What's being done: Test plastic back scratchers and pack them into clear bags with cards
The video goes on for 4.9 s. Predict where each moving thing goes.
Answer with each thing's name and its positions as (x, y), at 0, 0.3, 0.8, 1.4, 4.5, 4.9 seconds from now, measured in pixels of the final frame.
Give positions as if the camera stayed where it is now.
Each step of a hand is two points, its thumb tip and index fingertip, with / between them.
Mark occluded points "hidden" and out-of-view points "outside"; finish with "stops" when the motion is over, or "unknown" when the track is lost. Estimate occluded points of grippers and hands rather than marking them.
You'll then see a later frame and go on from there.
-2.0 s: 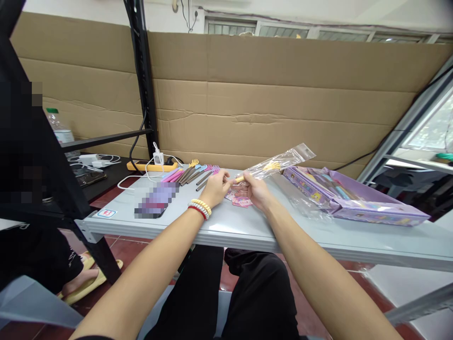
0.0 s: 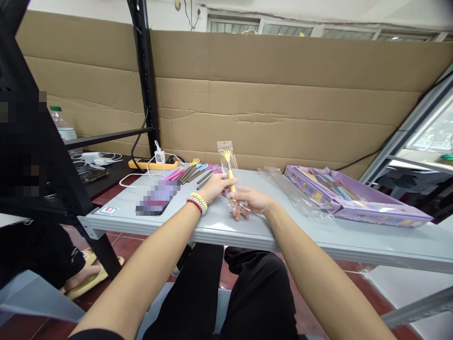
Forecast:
yellow back scratcher: (230, 173) (211, 170) (217, 167) (214, 168) (334, 171) (241, 170)
clear plastic bag: (229, 170) (208, 168) (214, 164) (211, 165) (331, 169) (237, 167)
left hand: (239, 178)/(232, 185) (221, 168)/(219, 173) (231, 170)/(227, 173) (233, 184)/(226, 178) (223, 188)/(226, 185) (232, 171)/(231, 175)
right hand: (229, 194)/(230, 203) (238, 185)/(229, 176) (231, 187)/(238, 187) (230, 192)/(235, 190) (353, 175)/(353, 179) (255, 181)/(264, 183)

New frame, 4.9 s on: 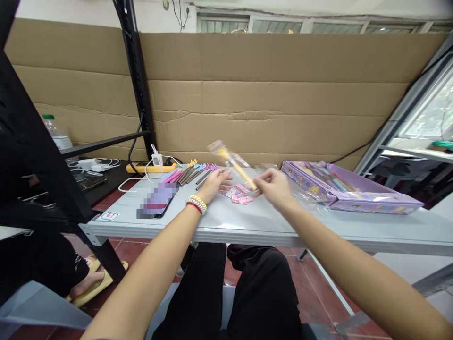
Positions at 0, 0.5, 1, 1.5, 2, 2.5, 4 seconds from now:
yellow back scratcher: (238, 168) (229, 172) (231, 174) (236, 180) stops
clear plastic bag: (234, 165) (231, 169) (234, 171) (240, 177) (247, 178) (243, 179) (242, 180)
pink printed card: (243, 188) (243, 188) (246, 186) (259, 171) (272, 166) (262, 170) (261, 166)
left hand: (230, 170)/(228, 174) (233, 178)/(227, 177) (226, 180)/(225, 183) (231, 186)/(231, 186) (231, 187)/(231, 186) (230, 187)/(230, 186) (234, 187)/(232, 190)
right hand: (252, 178)/(261, 180) (239, 172)/(242, 184) (244, 185)/(251, 185) (256, 174)/(256, 174) (268, 167)/(277, 167) (258, 173)/(259, 171) (261, 169)/(267, 165)

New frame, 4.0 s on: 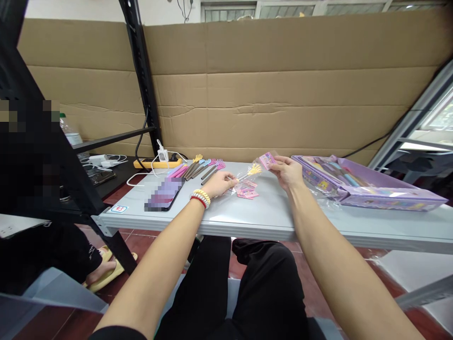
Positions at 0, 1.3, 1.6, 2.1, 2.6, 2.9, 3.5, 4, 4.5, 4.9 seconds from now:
yellow back scratcher: (244, 177) (214, 164) (226, 157) (243, 161) (262, 180) (258, 178) (255, 174) (248, 172) (241, 171) (241, 174)
clear plastic bag: (248, 175) (211, 161) (225, 155) (244, 158) (264, 178) (264, 176) (261, 176) (255, 172) (250, 171) (249, 175)
pink printed card: (268, 161) (196, 140) (220, 126) (254, 131) (292, 160) (296, 169) (293, 176) (292, 175) (301, 180) (282, 194)
left hand: (240, 182)/(237, 184) (220, 160)/(214, 163) (237, 175)/(228, 160) (239, 189)/(243, 167) (241, 200)/(253, 187) (235, 189)/(240, 180) (235, 171)/(230, 164) (219, 159)/(217, 160) (214, 161)/(214, 162) (215, 162)/(215, 163)
right hand: (268, 164)/(274, 160) (225, 191)/(224, 176) (227, 189)/(238, 182) (228, 195)/(243, 188) (286, 161)/(305, 148) (302, 166)/(313, 160) (295, 174)/(301, 172) (299, 170)/(305, 175) (304, 178)/(303, 170) (282, 192)/(279, 189)

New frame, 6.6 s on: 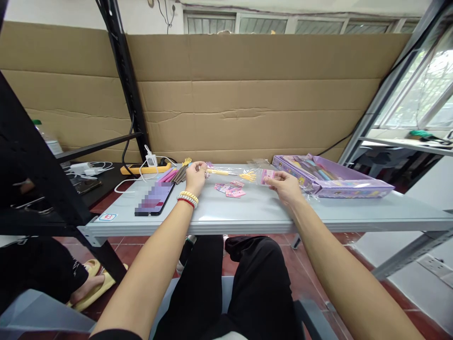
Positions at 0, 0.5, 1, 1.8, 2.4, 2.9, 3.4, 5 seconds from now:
yellow back scratcher: (234, 174) (232, 175) (235, 176) (261, 171) (250, 163) (316, 155) (304, 168) (302, 168)
clear plastic bag: (239, 176) (238, 176) (239, 177) (269, 166) (255, 155) (315, 153) (303, 166) (301, 166)
pink printed card: (268, 178) (265, 178) (267, 180) (299, 143) (267, 126) (302, 134) (291, 157) (290, 157)
pink back scratcher with metal shaft: (201, 176) (201, 176) (201, 176) (201, 176) (201, 176) (201, 176) (201, 176) (229, 169)
left hand: (207, 163)/(206, 165) (206, 163)/(205, 165) (208, 163)/(206, 165) (231, 181)/(229, 186) (227, 182)/(231, 185) (205, 195)/(203, 195) (209, 198)/(207, 196) (211, 175)/(213, 174)
right hand: (263, 180)/(271, 176) (264, 180)/(271, 176) (263, 175)/(267, 179) (240, 188)/(241, 186) (233, 189)/(231, 189) (321, 169)/(319, 169) (315, 175)/(313, 176) unknown

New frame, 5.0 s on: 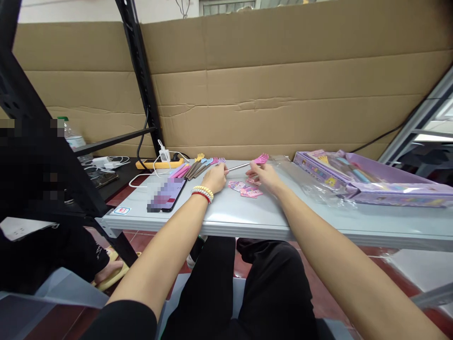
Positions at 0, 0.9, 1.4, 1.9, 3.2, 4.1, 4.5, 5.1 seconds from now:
pink back scratcher with metal shaft: (246, 165) (239, 165) (236, 162) (238, 162) (263, 164) (275, 165) (284, 165) (299, 185)
pink handle sleeve: (182, 172) (182, 172) (182, 172) (182, 172) hidden (230, 168) (240, 172) (249, 203)
left hand: (225, 171)/(226, 170) (230, 173)/(229, 174) (227, 170)/(227, 171) (229, 172)/(229, 173) (199, 164)/(194, 162) (227, 169)/(229, 169) (242, 171)/(241, 175) (257, 206)/(254, 200)

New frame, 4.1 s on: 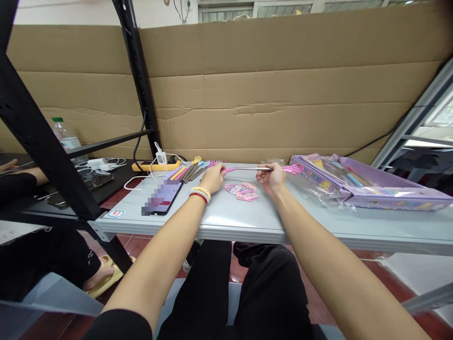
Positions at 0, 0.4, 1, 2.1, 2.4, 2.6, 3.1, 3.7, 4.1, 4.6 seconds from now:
pink back scratcher with metal shaft: (270, 169) (279, 169) (290, 188) (278, 197) (277, 202) (274, 200) (255, 151) (233, 173) stops
pink handle sleeve: (226, 171) (235, 176) (244, 207) (248, 214) (250, 214) (246, 211) (239, 158) (223, 176) hidden hidden
left hand: (224, 172)/(226, 172) (237, 174)/(237, 178) (251, 210)/(249, 204) (255, 219)/(251, 216) (256, 218)/(251, 215) (250, 214)/(248, 210) (241, 162)/(239, 162) (226, 175)/(226, 176) (227, 175)/(222, 177) (226, 177)/(223, 178)
right hand: (266, 165)/(262, 166) (277, 161)/(276, 167) (309, 170)/(308, 173) (297, 175)/(292, 194) (284, 178)/(287, 200) (283, 178)/(285, 199) (259, 159)/(260, 157) (251, 182)/(258, 186) (245, 188)/(258, 190) (246, 188)/(256, 190)

